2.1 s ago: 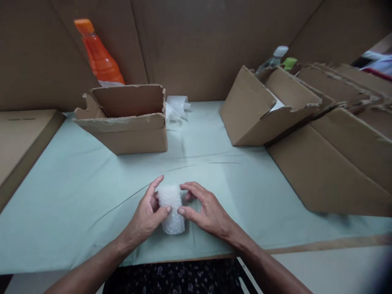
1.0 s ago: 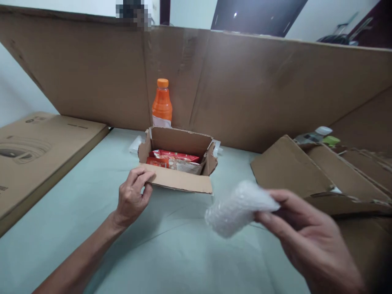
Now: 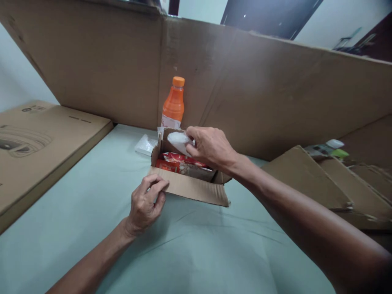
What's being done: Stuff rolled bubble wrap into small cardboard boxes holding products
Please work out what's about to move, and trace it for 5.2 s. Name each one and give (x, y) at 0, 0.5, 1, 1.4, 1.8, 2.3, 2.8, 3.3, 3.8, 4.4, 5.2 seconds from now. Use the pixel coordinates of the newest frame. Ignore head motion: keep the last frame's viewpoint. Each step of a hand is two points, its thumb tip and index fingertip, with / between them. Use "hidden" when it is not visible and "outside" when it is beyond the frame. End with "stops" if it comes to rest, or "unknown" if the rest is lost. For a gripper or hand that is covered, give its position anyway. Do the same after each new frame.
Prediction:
small bubble wrap roll: (180, 143) (183, 159) (177, 169) (194, 172) (210, 187) (225, 208) (224, 220) (225, 209) (217, 216) (153, 208) hidden
small cardboard box with red packets: (189, 171) (188, 171) (189, 170) (188, 167) (203, 180) (222, 198) (222, 210) (224, 203) (216, 207) (145, 201) (120, 190)
left hand: (159, 188)/(169, 183) (160, 189)/(169, 182) (159, 189)/(168, 180) (156, 175)/(146, 154) (177, 195)/(170, 177) (189, 216)/(181, 193) (192, 238)/(178, 192) (191, 237)/(181, 176) (183, 248)/(168, 186) unknown
right hand: (189, 144)/(189, 144) (192, 156)/(190, 156) (184, 167)/(182, 172) (236, 180)/(234, 165) (231, 206)/(229, 188) (245, 227)/(240, 212) (254, 239)/(248, 217) (240, 234)/(240, 217) (229, 234)/(229, 220) (173, 218)/(173, 202) (171, 208)/(172, 189)

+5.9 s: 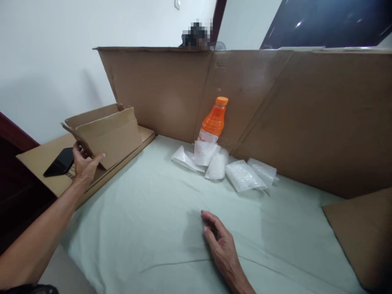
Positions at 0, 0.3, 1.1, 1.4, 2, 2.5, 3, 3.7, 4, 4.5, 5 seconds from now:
small cardboard box with red packets: (105, 136) (111, 133) (125, 124) (130, 121) (135, 124) stops
right hand: (205, 226)/(201, 214) (204, 225)/(200, 218) (204, 224)/(199, 220) (205, 225)/(199, 222) (203, 229)/(196, 225) (198, 236)/(191, 231) (255, 274)/(242, 263) (310, 251)/(302, 242) (310, 244)/(302, 233) (306, 240)/(297, 228) (304, 253)/(293, 239)

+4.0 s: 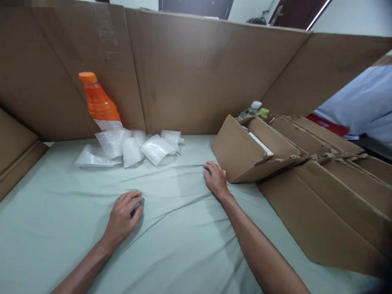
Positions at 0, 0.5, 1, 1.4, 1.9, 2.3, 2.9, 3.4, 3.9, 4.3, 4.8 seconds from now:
wide bubble wrap strip: (157, 149) (157, 149) (157, 149) (157, 149) (161, 184) (166, 195) (176, 176) (154, 256) (174, 225) (175, 228) (155, 293)
small cardboard box with white carton: (251, 151) (251, 151) (251, 151) (251, 151) (251, 151) (251, 151) (251, 151) (251, 151) (251, 151) (251, 151) (238, 151)
left hand: (139, 204)/(144, 200) (141, 201)/(145, 197) (140, 203)/(145, 198) (140, 202)/(145, 200) (134, 199)/(129, 183) (147, 205)/(145, 185) (140, 205)/(135, 188) (131, 215)/(130, 199) (147, 187)/(148, 177) (144, 190)/(143, 183) (138, 191)/(134, 187)
right hand: (205, 172)/(202, 167) (203, 170)/(199, 166) (202, 180)/(197, 174) (178, 172)/(173, 165) (169, 171)/(165, 172) (177, 176)/(173, 176) (187, 167)/(186, 170) outside (232, 227)/(223, 219) (240, 199)/(231, 192) (243, 163)/(238, 160)

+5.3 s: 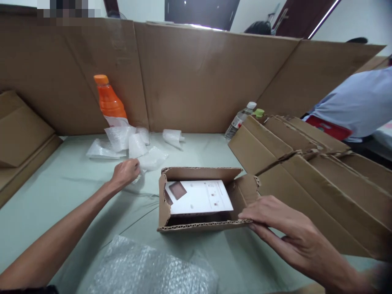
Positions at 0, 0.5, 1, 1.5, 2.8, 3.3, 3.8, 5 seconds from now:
wide bubble wrap strip: (153, 270) (153, 270) (153, 270) (153, 270) (182, 230) (179, 230) (169, 247) (166, 211)
narrow bubble wrap strip: (151, 160) (161, 140) (156, 134) hidden hidden hidden hidden hidden
small cardboard box with white carton: (207, 199) (210, 198) (184, 174) (160, 149) stops
left hand: (137, 166)/(138, 167) (148, 157)/(146, 145) (153, 199)/(151, 173) (138, 177)/(136, 168) (117, 229)/(117, 213) (155, 221)/(160, 209) (157, 232)/(166, 224) (147, 239)/(154, 240)
right hand: (253, 221)/(240, 220) (261, 222)/(268, 193) (199, 197)/(200, 190) (184, 176)/(183, 168) (194, 216)/(193, 219) (196, 243)/(190, 221) outside (172, 263)/(162, 243)

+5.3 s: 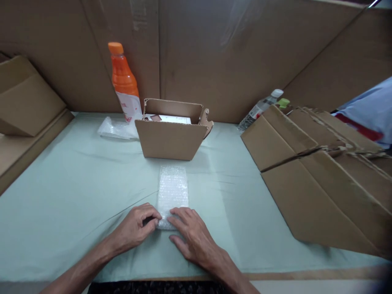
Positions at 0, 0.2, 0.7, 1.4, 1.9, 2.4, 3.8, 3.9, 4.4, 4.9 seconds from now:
left hand: (156, 219)/(162, 223) (156, 217)/(162, 219) (157, 216)/(164, 208) (157, 222)/(165, 217) (159, 219)/(165, 216) (157, 220)/(166, 216) (164, 215)/(171, 209) (163, 207)/(168, 200) (160, 203)/(160, 192) (167, 209)/(171, 199)
right hand: (173, 235)/(166, 221) (172, 234)/(165, 220) (176, 221)/(171, 220) (176, 225)/(173, 217) (177, 220)/(175, 212) (173, 221)/(170, 223) (183, 215)/(175, 208) (184, 214)/(176, 206) (181, 203)/(177, 198) (175, 214)/(174, 201)

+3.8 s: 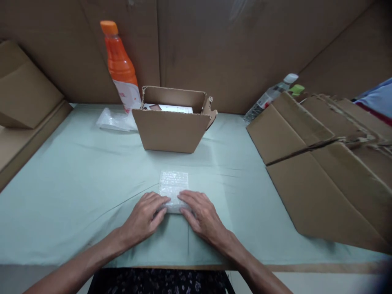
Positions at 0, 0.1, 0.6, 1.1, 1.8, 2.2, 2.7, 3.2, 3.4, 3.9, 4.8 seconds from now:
wide bubble wrap strip: (174, 193) (174, 191) (174, 190) (172, 197) (173, 193) (174, 193) (193, 125) (185, 97) (180, 102) (198, 98) (201, 105)
left hand: (164, 208)/(171, 202) (164, 200)/(169, 193) (160, 196)/(160, 185) (167, 202)/(171, 192) (165, 201)/(172, 181) (164, 201)/(171, 181) (159, 190)/(165, 177) (161, 189)/(169, 184) stops
right hand: (183, 208)/(176, 201) (184, 207)/(177, 199) (182, 196)/(178, 191) (175, 207)/(174, 194) (176, 198)/(170, 191) (175, 196)/(169, 191) (192, 132)/(194, 117) (186, 96)/(187, 96) (180, 103)/(181, 105) (201, 93)/(203, 93) (203, 102)/(208, 105)

